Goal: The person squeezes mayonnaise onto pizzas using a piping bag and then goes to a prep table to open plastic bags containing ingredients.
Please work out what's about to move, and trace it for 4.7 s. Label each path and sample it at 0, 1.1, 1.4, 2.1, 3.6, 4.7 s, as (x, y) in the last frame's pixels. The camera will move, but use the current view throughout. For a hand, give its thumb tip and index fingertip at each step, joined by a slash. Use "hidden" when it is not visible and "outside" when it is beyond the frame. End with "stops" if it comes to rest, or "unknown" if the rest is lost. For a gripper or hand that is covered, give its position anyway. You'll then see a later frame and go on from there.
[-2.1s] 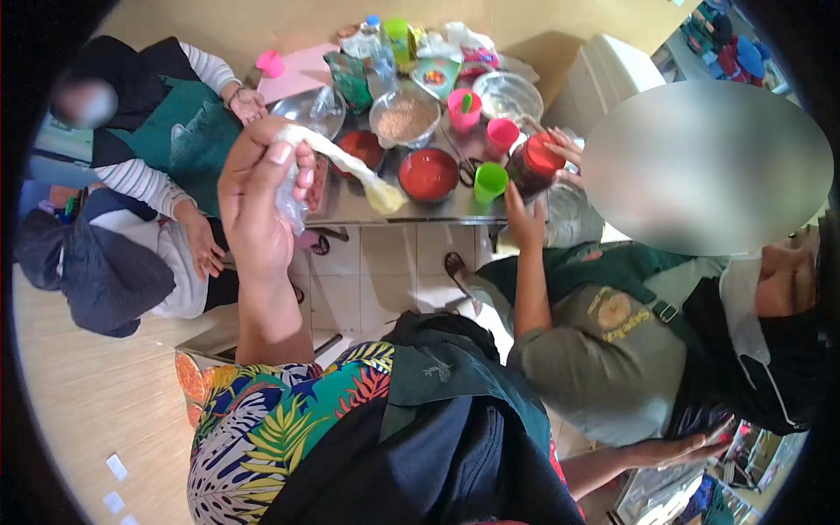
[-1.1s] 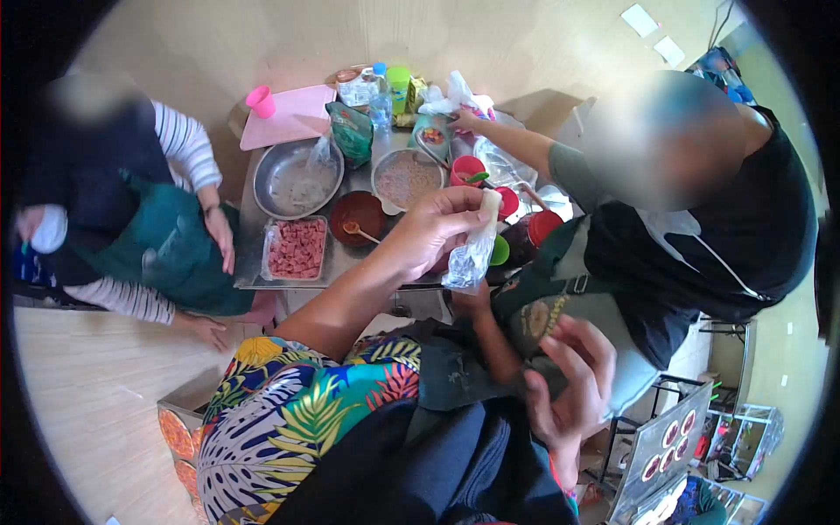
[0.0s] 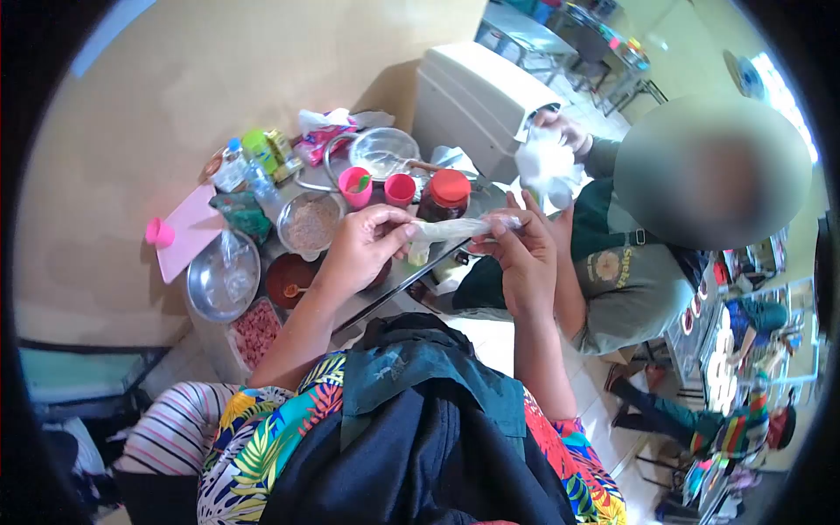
clear plastic bag: (446, 232) (453, 206) (436, 203) (425, 232) (436, 226) (447, 227)
left hand: (415, 230)/(417, 224) (421, 210)/(424, 206) (386, 199)/(394, 196) (390, 228)/(399, 226) (401, 211)/(405, 216) (406, 218)/(406, 220)
right hand: (503, 225)/(498, 220) (457, 197)/(452, 203) (462, 188)/(456, 195) (461, 230)/(455, 232) (457, 238)/(448, 239) (461, 249)/(456, 246)

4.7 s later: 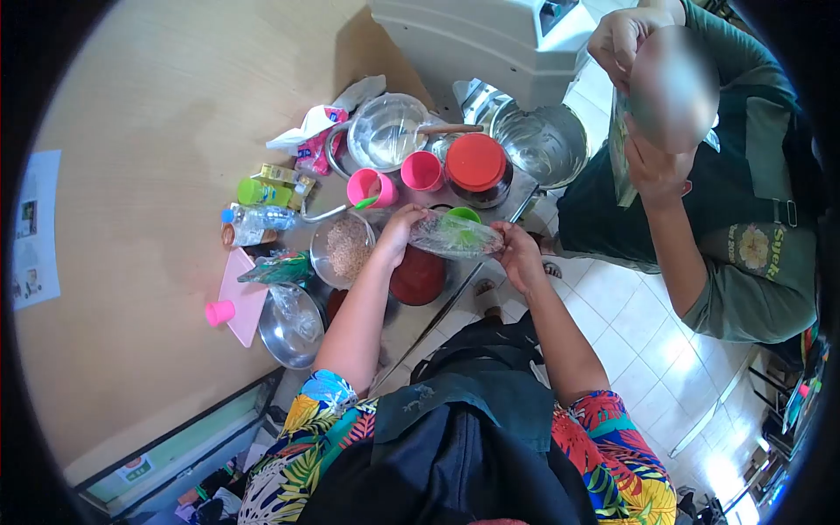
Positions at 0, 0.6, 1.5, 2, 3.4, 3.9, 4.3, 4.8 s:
clear plastic bag: (454, 235) (465, 223) (471, 227) (471, 227) hidden hidden hidden hidden
left hand: (424, 213)/(426, 214) (432, 200)/(437, 201) (430, 203)/(428, 209) (524, 267)/(547, 249) (699, 328)/(693, 322) (738, 427)/(737, 421) (731, 384)/(727, 379) (763, 380)/(761, 375)
right hand: (504, 228)/(497, 225) (494, 221)/(491, 221) (526, 225)/(522, 221) (613, 330)/(613, 332) (628, 470)/(625, 468) (628, 488)/(626, 486) (695, 474)/(694, 472) (728, 457)/(725, 456)

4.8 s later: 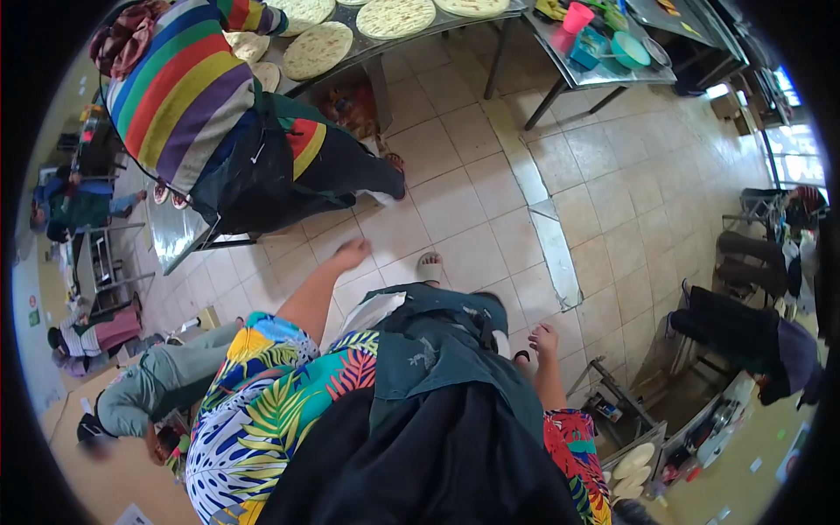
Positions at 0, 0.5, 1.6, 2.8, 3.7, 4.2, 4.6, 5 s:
left hand: (370, 249)/(368, 247) (377, 252)/(377, 258) (401, 222)/(401, 224) (433, 217)/(433, 218) (524, 297)/(526, 293) (477, 306)/(474, 305) (340, 264)/(330, 281) (317, 182)/(274, 182)
right hand: (536, 324)/(535, 323) (582, 235)/(581, 238) (564, 148)/(566, 152) (559, 129)/(559, 131) (671, 453)/(691, 444) (413, 171)/(412, 171) (440, 120)/(444, 120) (432, 131)/(437, 133)

